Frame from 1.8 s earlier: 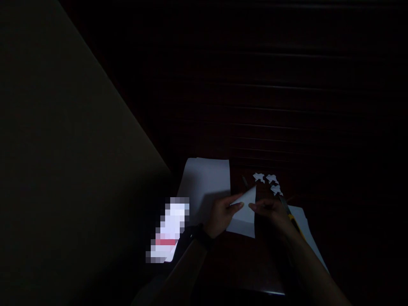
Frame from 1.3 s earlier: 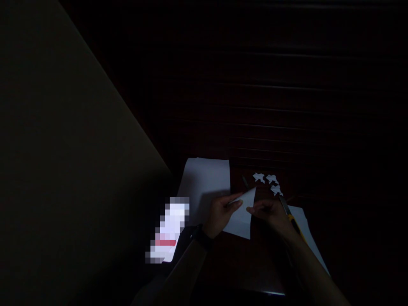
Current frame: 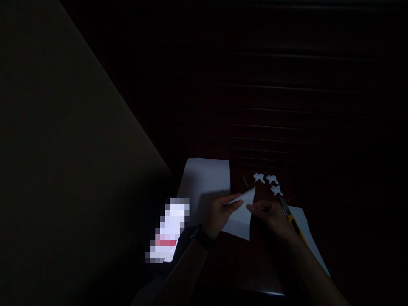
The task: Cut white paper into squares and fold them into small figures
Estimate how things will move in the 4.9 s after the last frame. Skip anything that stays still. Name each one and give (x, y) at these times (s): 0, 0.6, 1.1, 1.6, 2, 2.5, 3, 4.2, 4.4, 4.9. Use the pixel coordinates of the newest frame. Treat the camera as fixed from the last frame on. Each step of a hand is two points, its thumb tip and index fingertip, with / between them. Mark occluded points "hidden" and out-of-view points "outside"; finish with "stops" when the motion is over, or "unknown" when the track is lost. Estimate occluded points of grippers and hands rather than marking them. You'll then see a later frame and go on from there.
folded white paper: (240, 216) (239, 214) (240, 217) (239, 216) (238, 216) (239, 217) (241, 217) (250, 223) (250, 225) (252, 228)
left hand: (242, 202)/(242, 195) (241, 202)/(240, 194) (242, 203)/(242, 196) (240, 200)/(241, 195) (238, 199)/(239, 198) (238, 200)/(240, 198) (240, 202)/(242, 203) (248, 209)/(250, 214) (249, 211)/(251, 215) (252, 211)/(252, 217)
right hand: (251, 207)/(250, 210) (256, 202)/(250, 210) (250, 208)/(252, 214) (250, 208)/(250, 213) (248, 208)/(249, 214) (249, 208)/(250, 213) (251, 208)/(252, 213) (252, 201)/(252, 204) (254, 202)/(253, 204) (259, 200)/(264, 208)

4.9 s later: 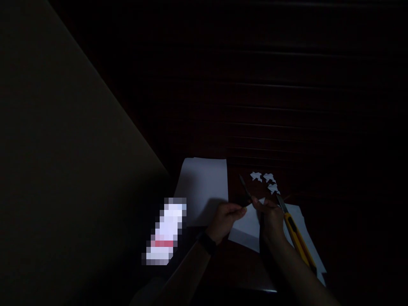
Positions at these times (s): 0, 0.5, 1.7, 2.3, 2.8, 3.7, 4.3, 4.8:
folded white paper: (247, 227) (247, 227) (244, 226) (241, 221) (245, 232) (249, 224) (246, 228) (237, 203)
left hand: (247, 210)/(248, 216) (247, 211)/(247, 218) (245, 209)/(242, 220) (239, 207)/(240, 217) (245, 209)/(240, 219) (244, 209)/(245, 216) (242, 211)/(243, 219) (228, 196)/(232, 193)
right hand: (255, 199)/(260, 207) (257, 199)/(260, 202) (247, 206)/(248, 205) (264, 195)/(264, 193) (250, 202)/(251, 205) (261, 198)/(262, 200) (258, 202)/(266, 190) (248, 205)/(250, 190)

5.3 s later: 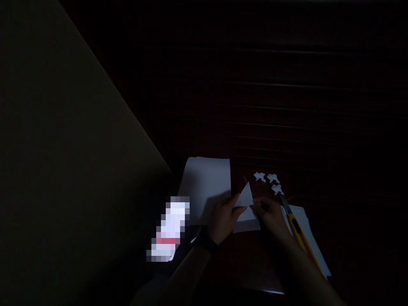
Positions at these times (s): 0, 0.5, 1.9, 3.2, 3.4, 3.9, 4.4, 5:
folded white paper: (245, 210) (245, 211) (235, 194) (242, 198) (241, 195) (236, 228) (243, 210) (251, 217)
left hand: (247, 209)/(245, 195) (239, 199)/(242, 199) (231, 192)/(231, 193) (238, 200)/(240, 200) (239, 202)/(242, 202) (242, 215)/(245, 208) (238, 198)/(238, 205) (234, 194)/(235, 196)
right hand: (252, 204)/(251, 203) (252, 204)/(252, 204) (257, 196)/(251, 191) (258, 210)/(254, 202) (260, 208)/(259, 204) (259, 223)/(259, 220) (262, 193)/(251, 193) (255, 206)/(249, 198)

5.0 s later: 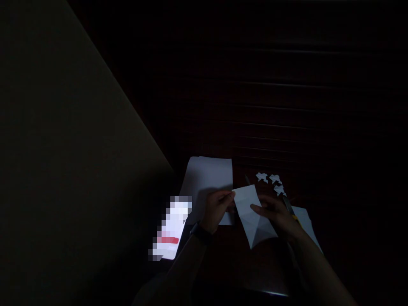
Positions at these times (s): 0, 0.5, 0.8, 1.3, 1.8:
folded white paper: (252, 217) (262, 221) (264, 224) stops
left hand: (235, 194)/(237, 196) (238, 204)/(242, 205) (239, 206)/(242, 208) (241, 211)/(244, 213) (239, 210)/(242, 211)
right hand: (256, 206)/(251, 198) (262, 209)/(255, 200) (265, 209)/(258, 202) (265, 213)/(259, 213) (265, 210)/(256, 206)

